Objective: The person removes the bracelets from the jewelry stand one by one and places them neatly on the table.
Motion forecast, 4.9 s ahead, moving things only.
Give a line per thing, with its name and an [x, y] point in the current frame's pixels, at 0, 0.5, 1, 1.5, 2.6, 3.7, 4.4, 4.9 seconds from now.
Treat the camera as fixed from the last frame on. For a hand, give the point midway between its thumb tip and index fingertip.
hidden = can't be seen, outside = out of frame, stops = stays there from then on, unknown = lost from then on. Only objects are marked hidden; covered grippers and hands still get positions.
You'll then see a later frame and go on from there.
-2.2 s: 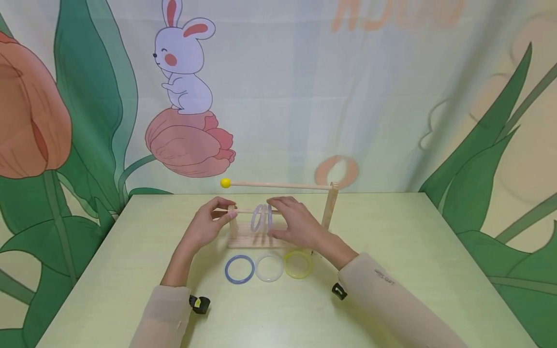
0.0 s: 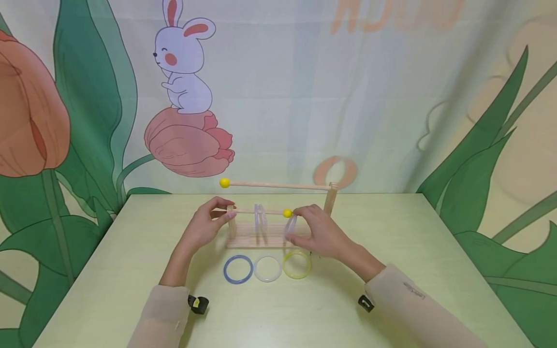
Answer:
purple translucent bangle: [290, 228] [285, 244] [266, 262] [242, 278] [232, 297] [236, 303] stops
right hand: [289, 222] [285, 235] [267, 250] [245, 266] [239, 285] [243, 291] stops

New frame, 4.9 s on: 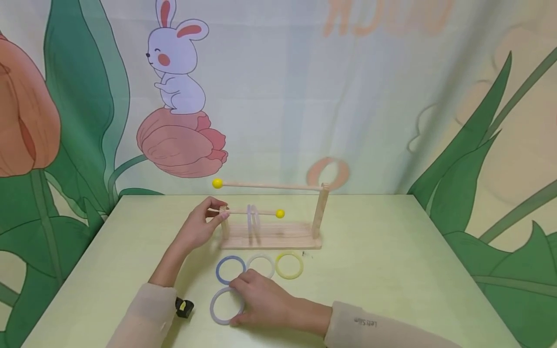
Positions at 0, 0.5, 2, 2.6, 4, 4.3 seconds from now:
right hand: [235, 295] [234, 295] [248, 255] [252, 219] [254, 215] [254, 214]

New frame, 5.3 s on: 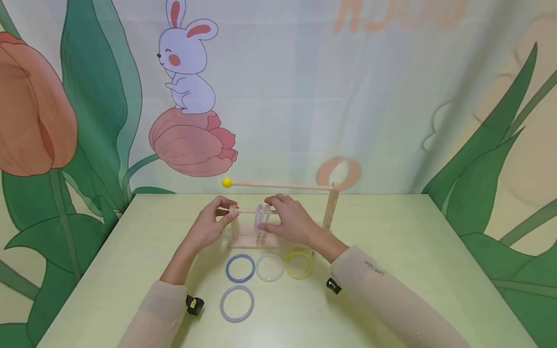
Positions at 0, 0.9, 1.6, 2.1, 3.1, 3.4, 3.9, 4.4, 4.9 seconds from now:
pale pink translucent bangle: [264, 217] [264, 219] [264, 217] [271, 216] [293, 219] [295, 228] [287, 252] [272, 277] [268, 288]
right hand: [263, 210] [264, 212] [266, 212] [271, 210] [291, 213] [294, 221] [288, 241] [274, 263] [271, 276]

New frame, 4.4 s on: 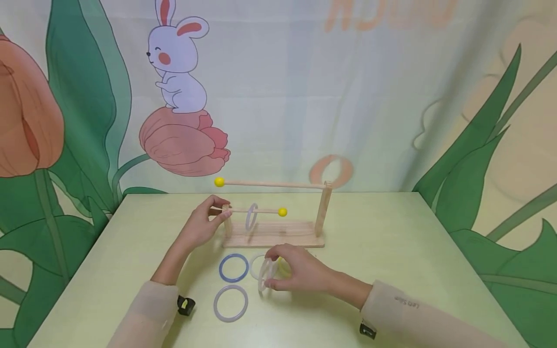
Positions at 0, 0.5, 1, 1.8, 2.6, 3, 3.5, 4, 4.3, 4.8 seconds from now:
pale pink translucent bangle: [265, 276] [261, 288] [264, 293] [264, 298] stops
right hand: [268, 263] [264, 276] [269, 281] [269, 287] [267, 291] [266, 290] [266, 284] [258, 242] [256, 224] [251, 211]

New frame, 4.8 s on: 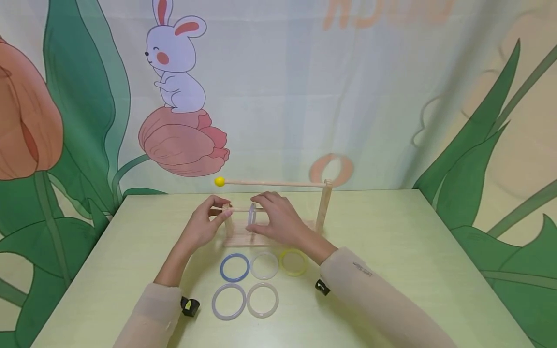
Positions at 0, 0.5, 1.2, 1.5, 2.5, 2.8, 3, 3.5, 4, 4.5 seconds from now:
light lavender translucent bangle: [252, 216] [252, 215] [253, 216] [253, 216] [260, 215] [270, 215] [277, 215] [287, 218] [292, 235] [296, 262]
right hand: [252, 210] [252, 209] [253, 211] [253, 211] [261, 211] [271, 211] [277, 212] [288, 215] [292, 229] [296, 255]

